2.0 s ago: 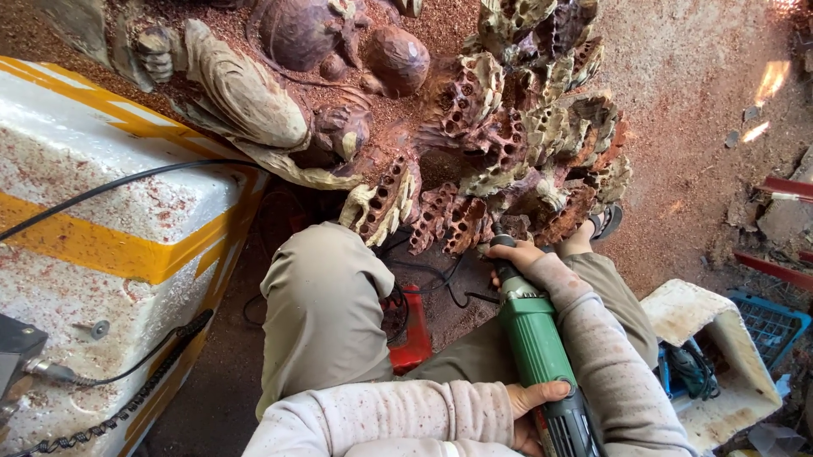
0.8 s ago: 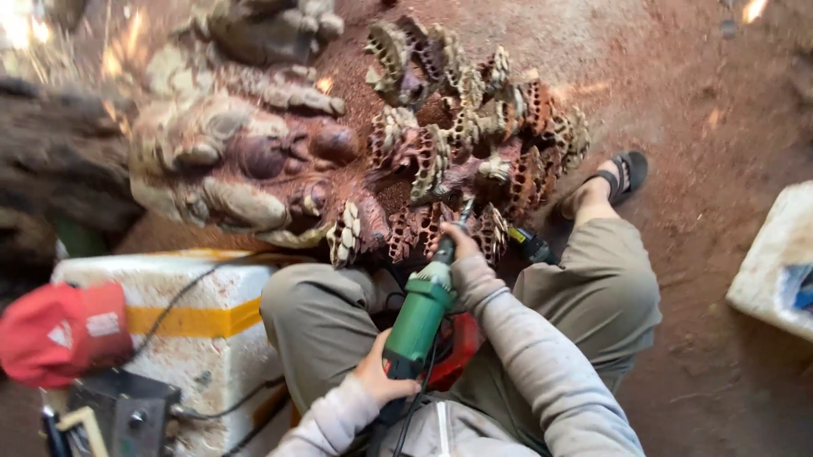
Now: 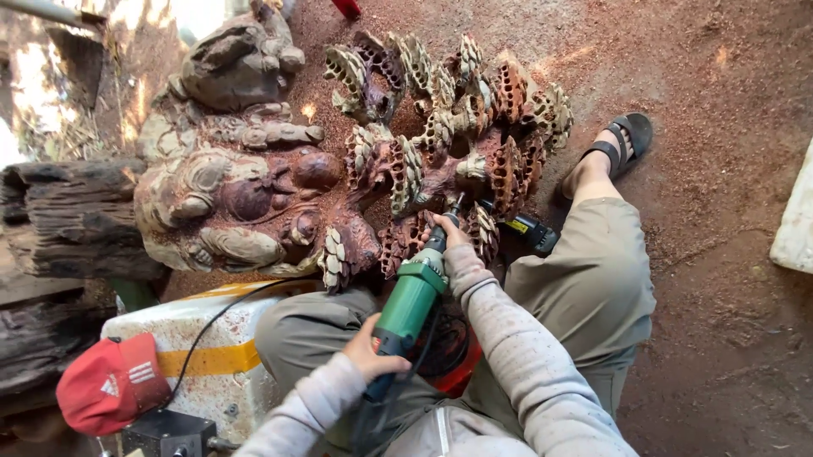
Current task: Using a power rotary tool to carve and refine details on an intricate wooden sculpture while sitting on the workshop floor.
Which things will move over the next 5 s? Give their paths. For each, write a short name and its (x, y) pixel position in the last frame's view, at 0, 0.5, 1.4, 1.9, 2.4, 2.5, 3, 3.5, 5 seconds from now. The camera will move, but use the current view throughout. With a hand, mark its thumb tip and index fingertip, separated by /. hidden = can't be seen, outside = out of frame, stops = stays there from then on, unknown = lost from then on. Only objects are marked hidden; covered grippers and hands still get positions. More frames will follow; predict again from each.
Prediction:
green rotary die grinder: (412, 300) (396, 279) (397, 284) (405, 302) (391, 275) (389, 274) (395, 289) (408, 324) (458, 362)
left hand: (403, 367)/(387, 317) (393, 341)/(372, 297) (387, 345)/(371, 307) (401, 368)/(381, 326) (386, 344)/(371, 270) (384, 340)/(369, 268) (399, 357)/(378, 288) (407, 399)/(382, 331) (449, 440)/(428, 371)
right hand: (437, 216)/(432, 221) (431, 207)/(429, 218) (434, 211)/(427, 217) (422, 216)/(419, 222) (426, 202)/(417, 214) (433, 201)/(422, 213) (425, 207)/(424, 216) (416, 232)/(416, 232) (475, 272)/(474, 275)

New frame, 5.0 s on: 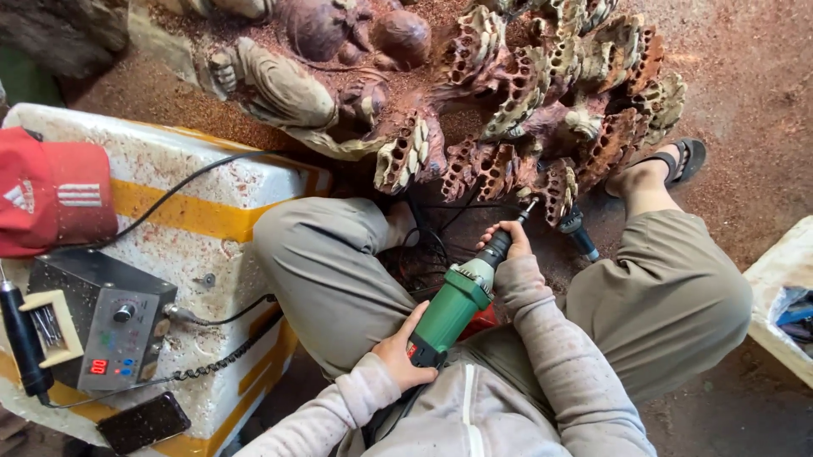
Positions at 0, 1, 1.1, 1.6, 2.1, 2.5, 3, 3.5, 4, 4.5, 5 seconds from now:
green rotary die grinder: (455, 305) (455, 313) (455, 311) (459, 313) (460, 312) (463, 311) (460, 313) (433, 274) stops
left hand: (430, 376)/(423, 303) (436, 379)/(431, 307) (436, 379)/(431, 307) (436, 378)/(433, 308) (445, 375)/(436, 307) (450, 375)/(440, 306) (444, 377)/(437, 306) (389, 334)/(406, 263) (384, 317)/(406, 251) (384, 310)/(408, 246) (387, 319)/(406, 253)
right hand: (503, 224)/(500, 226) (506, 232)/(503, 237) (507, 231)/(504, 237) (506, 235)/(503, 241) (504, 228)/(501, 234) (505, 228)/(502, 232) (507, 229)/(504, 234) (504, 216)/(499, 215) (512, 212)/(503, 197) (516, 212)/(507, 195) (513, 209)/(507, 206)

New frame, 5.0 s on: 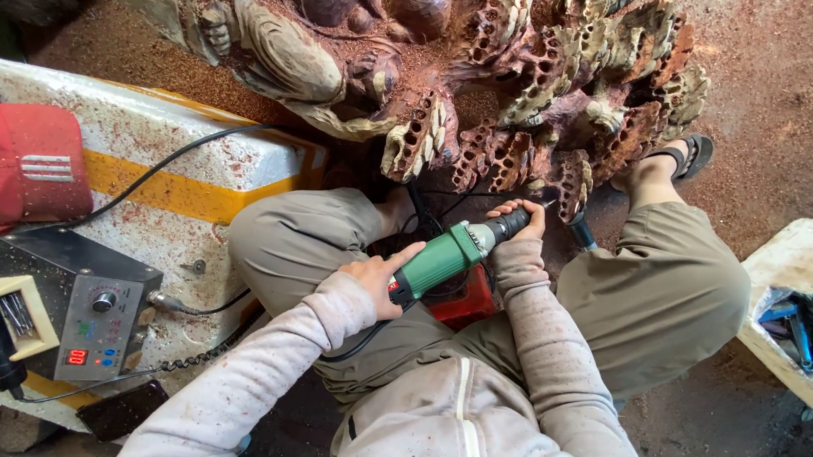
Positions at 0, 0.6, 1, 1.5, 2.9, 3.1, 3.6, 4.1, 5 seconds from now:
green rotary die grinder: (443, 258) (445, 265) (448, 268) (450, 271) (458, 280) (455, 278) (457, 278) (460, 281) (464, 284)
left hand: (395, 307)/(417, 240) (402, 319)/(421, 250) (407, 325)/(421, 256) (414, 331)/(424, 260) (421, 343)/(430, 275) (420, 338)/(429, 273) (423, 338)/(430, 273) (431, 343)/(434, 276) (439, 348)/(434, 282)

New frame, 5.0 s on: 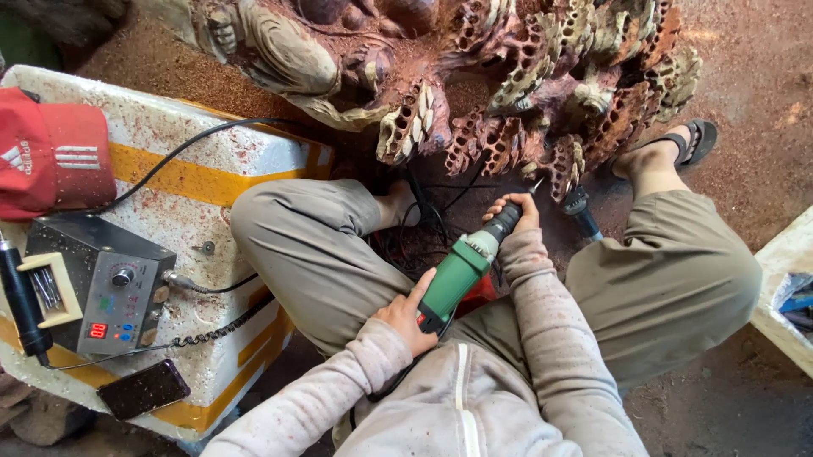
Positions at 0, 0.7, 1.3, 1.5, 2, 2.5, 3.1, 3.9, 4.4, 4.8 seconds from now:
green rotary die grinder: (460, 273) (460, 273) (458, 275) (457, 275) (458, 275) (457, 273) (458, 271) (446, 290) (465, 285) (473, 279)
left hand: (435, 335)/(430, 271) (433, 334)/(432, 270) (433, 336)/(431, 271) (432, 337)/(431, 271) (430, 336)/(430, 272) (428, 331)/(430, 267) (430, 329)/(432, 265) (421, 353)/(416, 291) (441, 345)/(434, 282) (445, 339)/(443, 275)
right hand: (513, 196)/(508, 197) (516, 194)/(511, 195) (512, 194)/(508, 196) (512, 195)/(507, 196) (515, 198)/(511, 199) (518, 197)/(514, 198) (520, 195)/(515, 195) (504, 219)/(500, 218) (518, 201)/(515, 206) (529, 198)/(526, 200)

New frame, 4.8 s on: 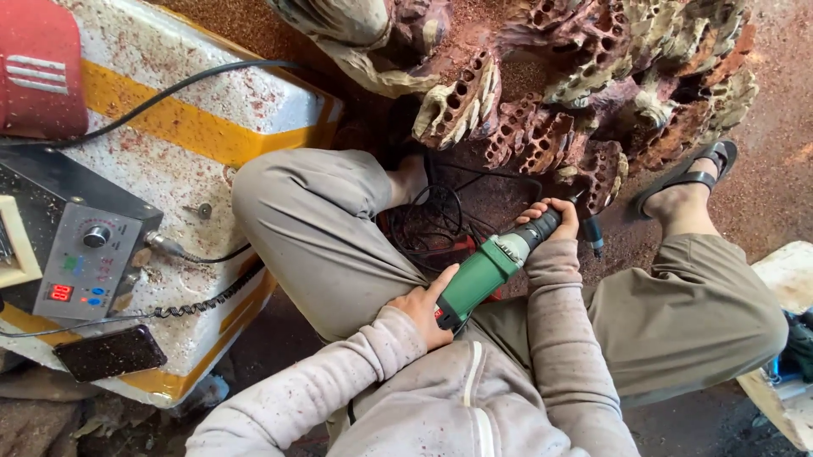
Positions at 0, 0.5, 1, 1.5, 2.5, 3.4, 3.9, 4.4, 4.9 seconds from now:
left hand: (446, 331)/(453, 265) (447, 329)/(454, 262) (448, 329)/(453, 263) (447, 329)/(451, 260) (456, 327)/(458, 262) (444, 337)/(438, 270) (458, 332)/(455, 265) stops

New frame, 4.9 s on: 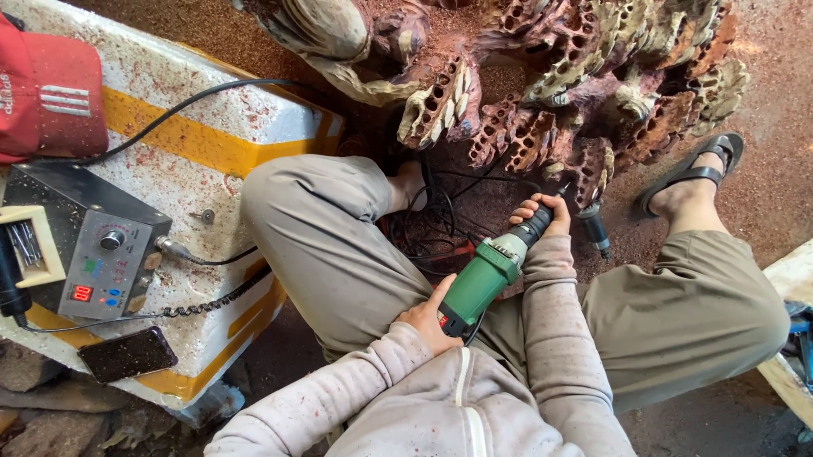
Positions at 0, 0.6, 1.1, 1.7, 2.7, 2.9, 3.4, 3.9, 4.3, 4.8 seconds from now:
left hand: (462, 340)/(455, 275) (459, 337)/(453, 272) (460, 335)/(457, 270) (463, 335)/(458, 272) (464, 336)/(457, 273) (464, 337)/(457, 273) (466, 338)/(457, 273) (475, 342)/(462, 275) stops

